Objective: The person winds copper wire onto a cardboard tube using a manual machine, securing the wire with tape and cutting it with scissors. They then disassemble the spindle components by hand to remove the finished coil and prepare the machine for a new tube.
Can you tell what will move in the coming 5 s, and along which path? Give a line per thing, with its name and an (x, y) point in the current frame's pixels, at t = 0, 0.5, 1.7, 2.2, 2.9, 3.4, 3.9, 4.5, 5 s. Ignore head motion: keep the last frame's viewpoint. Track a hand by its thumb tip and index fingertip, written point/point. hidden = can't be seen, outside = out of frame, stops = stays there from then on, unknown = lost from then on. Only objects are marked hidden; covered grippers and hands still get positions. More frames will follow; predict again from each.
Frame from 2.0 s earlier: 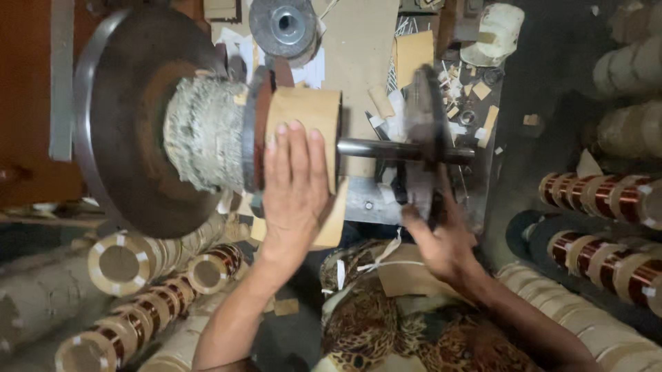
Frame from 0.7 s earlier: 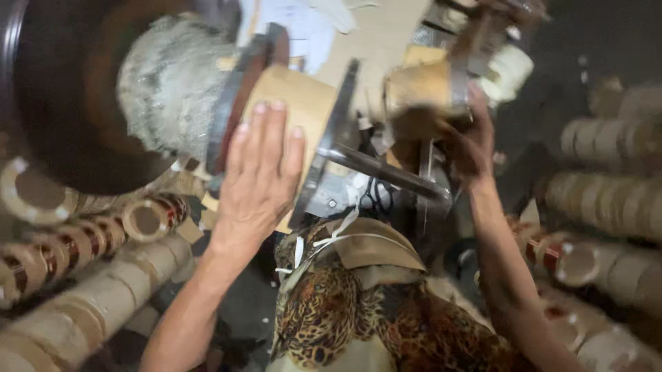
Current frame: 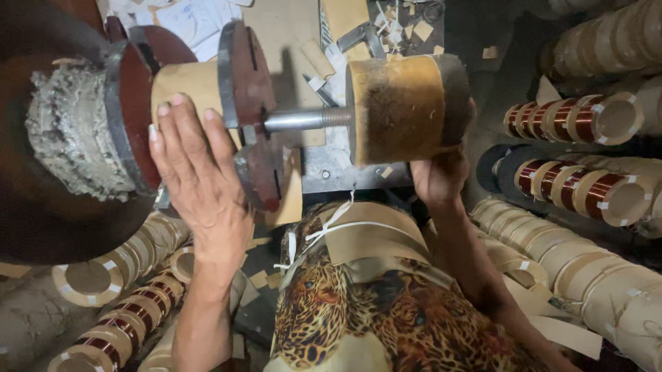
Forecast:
dark red slotted flange disc: (251, 119) (251, 119) (251, 119) (251, 119) (251, 119) (251, 119) (251, 119) (251, 119) (247, 131)
orange cylindrical spacer with grey end: (407, 109) (307, 119) stops
metal hex nut: hidden hidden (405, 115) (395, 123) (380, 128) (376, 129) (374, 110) (363, 125) (335, 149)
short cardboard tube: (191, 109) (191, 100) (184, 101) (183, 123) (177, 115) (189, 129) (199, 100) (204, 120) (196, 136)
left hand: (230, 145)/(203, 110) (240, 143)/(206, 111) (246, 140)/(205, 106) (246, 162)/(204, 118) (217, 163)/(208, 102) (226, 152)/(206, 106) (239, 146)/(205, 109) (224, 155)/(197, 99) (226, 161)/(187, 86)
right hand: (455, 133)/(444, 105) (378, 137)/(375, 119) (415, 96)/(413, 126) (460, 110)/(402, 114) (411, 104)/(383, 120) (424, 100)/(389, 107) (400, 93)/(375, 94) (329, 149)/(338, 66) (244, 187)/(261, 138)

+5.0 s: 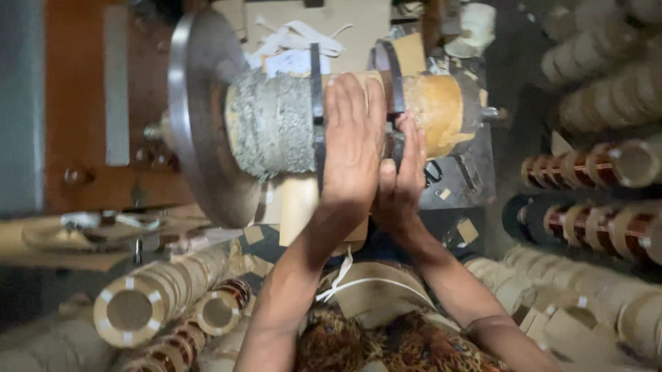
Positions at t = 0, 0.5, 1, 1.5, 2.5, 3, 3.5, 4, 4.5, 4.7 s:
long brown paper strip: hidden hidden hidden hidden outside outside (526, 182) outside (403, 307) (373, 234)
short cardboard tube: (354, 114) (360, 96) (359, 98) (351, 92) hidden hidden hidden hidden hidden hidden
left hand: (369, 138)/(364, 71) (383, 135)/(373, 64) (369, 123)/(376, 64) (362, 128)/(368, 71) unknown
right hand: (389, 157)/(406, 116) (397, 157)/(409, 123) (401, 156)/(408, 124) (454, 128)/(463, 109) (282, 145)/(284, 144) (409, 214)/(408, 197) (469, 201)/(474, 198) (464, 353)/(467, 327) (362, 251)/(358, 238) (358, 227)/(353, 214)

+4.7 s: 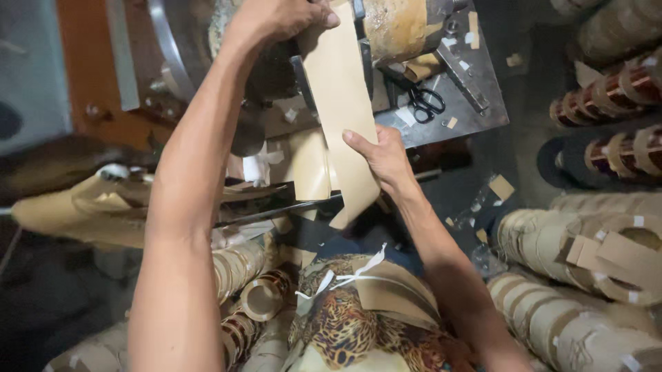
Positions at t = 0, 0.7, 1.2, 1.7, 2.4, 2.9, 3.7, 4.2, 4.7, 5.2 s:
long brown paper strip: (343, 109) (337, 77) (342, 53) (340, 47) (317, 3) outside outside (309, 5) (333, 10) outside
left hand: (330, 15)/(319, 17) (330, 73)/(342, 29) (341, 47)/(330, 9) (329, 34)/outside (350, 40)/outside (339, 34)/(326, 2) (329, 30)/(320, 5) (307, 13)/outside outside outside
right hand: (344, 134)/(341, 128) (356, 149)/(353, 146) (363, 160)/(361, 164) (373, 160)/(376, 152) (345, 28)/outside outside outside (325, 16)/outside (335, 117)/(323, 93) (318, 66)/(295, 20)

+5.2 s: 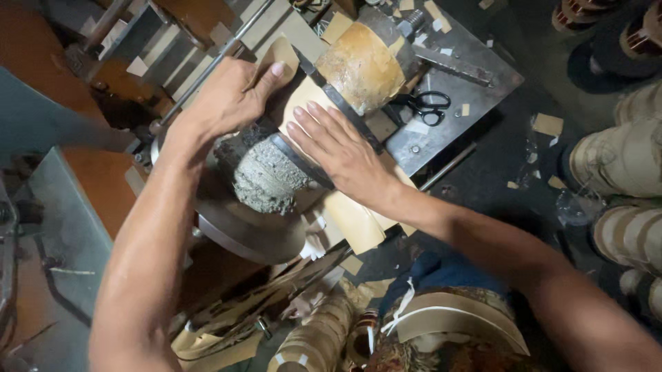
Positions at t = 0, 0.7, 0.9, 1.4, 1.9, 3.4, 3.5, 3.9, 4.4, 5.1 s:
long brown paper strip: (300, 103) (307, 117) (310, 126) (304, 122) (336, 145) (294, 94) (305, 106) (293, 95) (311, 117) (310, 111)
left hand: (280, 71)/(259, 92) (278, 73)/(251, 94) (282, 105)/(242, 104) (260, 105)/(283, 95) (260, 111)/(263, 108) (283, 69)/(253, 106) (286, 79)/(255, 113) (284, 62)/(260, 93) (299, 85)/(269, 92) (293, 111)/(272, 115)
right hand: (326, 148)/(289, 124) (353, 176)/(325, 160) (350, 192)/(337, 164) (337, 150)/(327, 146) (328, 134)/(322, 136) outside outside (318, 117)/(295, 105) (331, 167)/(312, 130) (335, 167)/(319, 150)

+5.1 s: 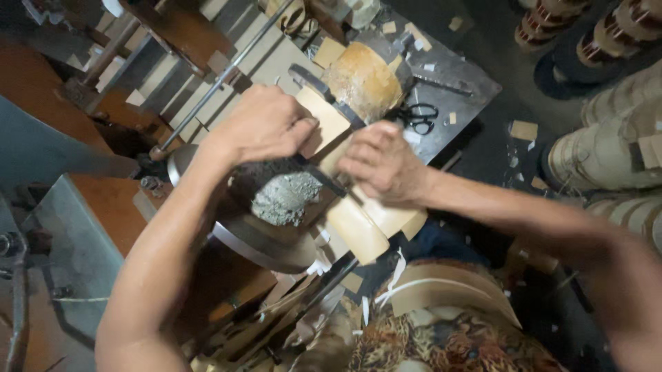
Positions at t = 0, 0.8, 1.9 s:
long brown paper strip: (323, 124) (311, 112) (327, 117)
left hand: (308, 125)/(287, 131) (310, 95)/(301, 97) (327, 128)/(309, 110)
right hand: (348, 175)/(334, 160) (322, 146)/(303, 133) (330, 165)/(320, 153)

